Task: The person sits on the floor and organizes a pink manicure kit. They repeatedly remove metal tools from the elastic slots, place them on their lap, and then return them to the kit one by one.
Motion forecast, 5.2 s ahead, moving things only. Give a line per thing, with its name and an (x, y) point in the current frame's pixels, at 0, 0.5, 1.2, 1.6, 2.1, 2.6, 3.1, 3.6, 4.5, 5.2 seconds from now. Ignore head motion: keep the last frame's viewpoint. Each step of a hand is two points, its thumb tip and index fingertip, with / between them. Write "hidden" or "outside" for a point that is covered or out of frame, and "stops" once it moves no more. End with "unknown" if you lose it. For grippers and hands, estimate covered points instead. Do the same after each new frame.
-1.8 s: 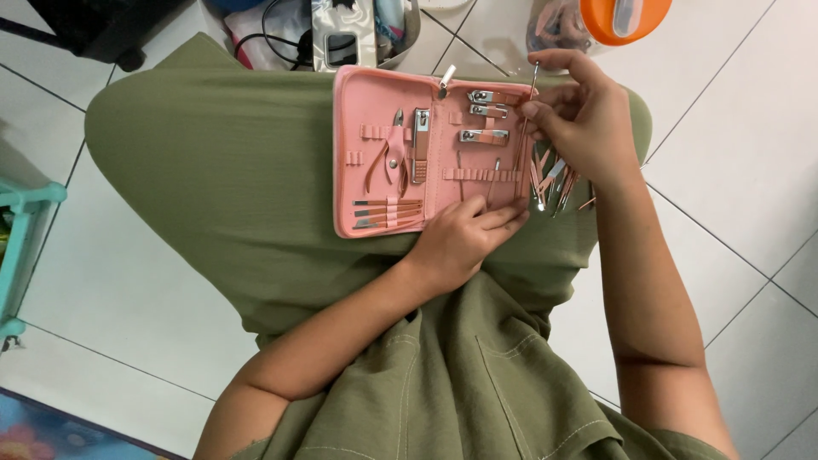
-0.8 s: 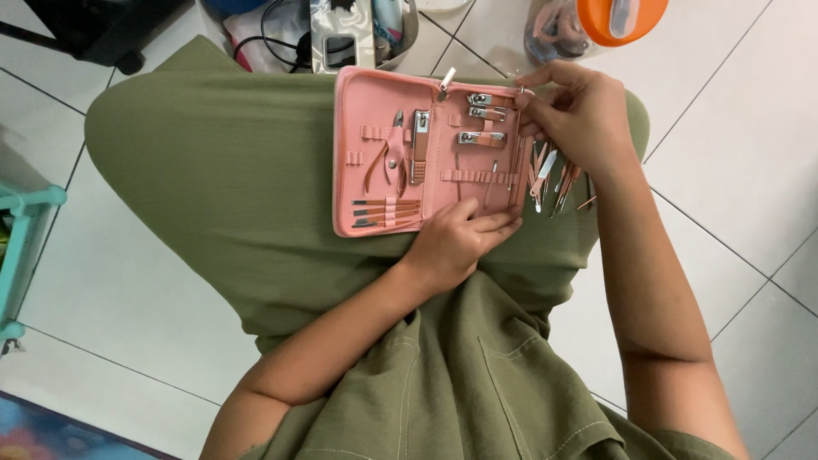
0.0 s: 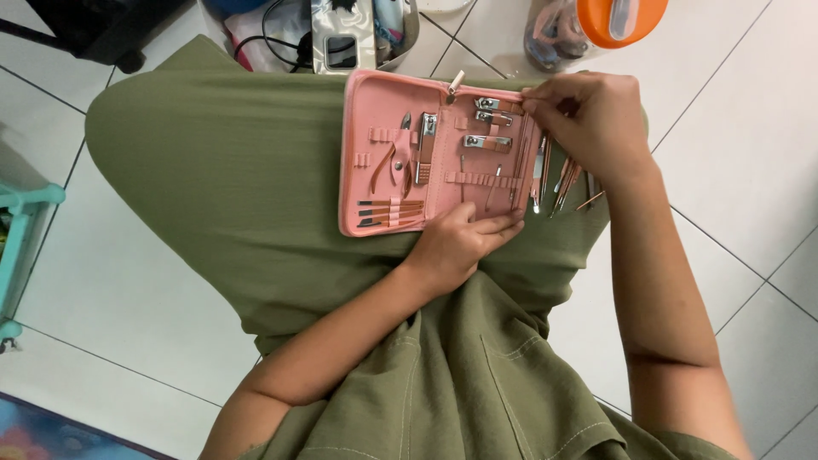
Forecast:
thin rose-gold manicure pick: (521, 156) (524, 157) (517, 159) (516, 160) (514, 168) (515, 172) stops
left hand: (472, 240)/(523, 223) (475, 239)/(524, 222) (474, 240)/(521, 223) (480, 239)/(512, 225) (482, 238)/(509, 224) (481, 239)/(508, 223) (479, 241)/(506, 227) (481, 240)/(506, 227) (488, 243)/(512, 229) (490, 237)/(508, 228)
right hand: (533, 106)/(534, 91) (539, 114)/(537, 97) (569, 116)/(562, 97) (528, 131)/(534, 111) (538, 125)/(536, 110) (536, 132)/(531, 117) (538, 130)/(536, 113) (535, 130)/(533, 113) (532, 153)/(534, 120) (522, 154)/(525, 119)

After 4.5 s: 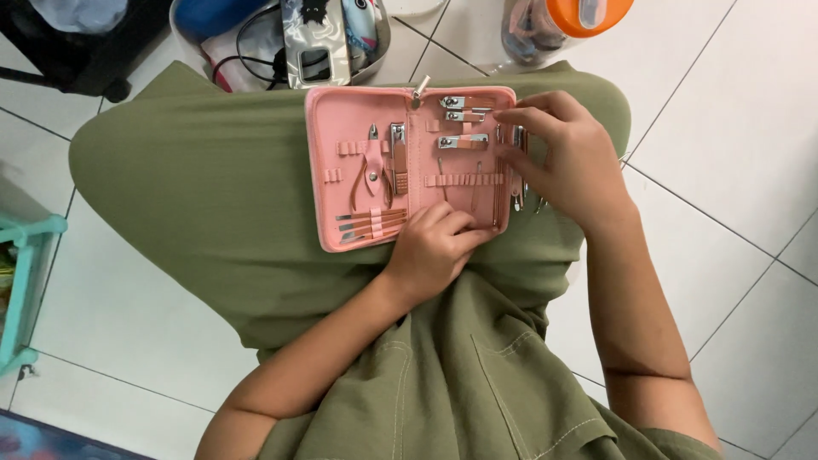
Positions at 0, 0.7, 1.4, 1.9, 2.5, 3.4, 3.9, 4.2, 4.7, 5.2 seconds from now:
slim rose-gold manicure stick: hidden hidden hidden hidden (592, 182) (635, 187) (501, 186) (530, 136) (494, 131) (487, 141)
left hand: (473, 245)/(495, 230) (473, 240)/(490, 229) (472, 241)/(486, 230) (483, 247)/(494, 226) (515, 239)/(532, 219) (569, 233)/(602, 198) (479, 224)/(487, 190) (464, 252)/(476, 215) (461, 243)/(477, 223) (461, 241)/(472, 222)
right hand: (506, 153)/(504, 121) (497, 155)/(496, 120) (492, 151)/(498, 125) (545, 140)/(546, 116) (624, 159)/(637, 162) (649, 173)/(657, 156) (525, 157)/(533, 137) (545, 116)/(566, 91) (509, 104)/(514, 78) (502, 101)/(499, 92)

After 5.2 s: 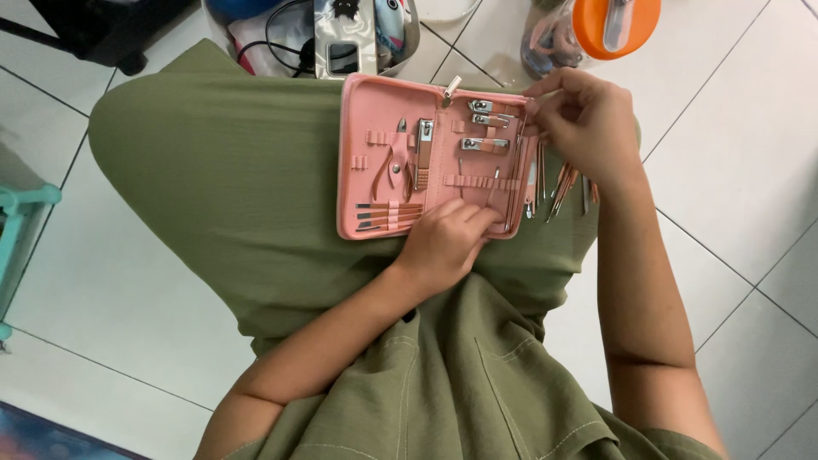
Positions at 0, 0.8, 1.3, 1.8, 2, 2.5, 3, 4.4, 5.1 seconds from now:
slim rose-gold manicure stick: (518, 143) (516, 159) (510, 165) (508, 163) (510, 164) (508, 169) stops
left hand: (481, 239)/(494, 221) (475, 238)/(494, 211) (471, 236)/(495, 211) (474, 236)/(496, 211) (475, 237)/(497, 216) (473, 237)/(497, 212) (470, 237)/(496, 205) (468, 237)/(494, 202) (474, 237)/(496, 218)
right hand: (536, 106)/(534, 96) (532, 121)/(553, 105) (516, 134)/(538, 105) (531, 130)/(531, 118) (537, 136)/(531, 118) (517, 134)/(533, 115) (505, 131)/(528, 104) (514, 130)/(516, 114) (530, 143)/(521, 119)

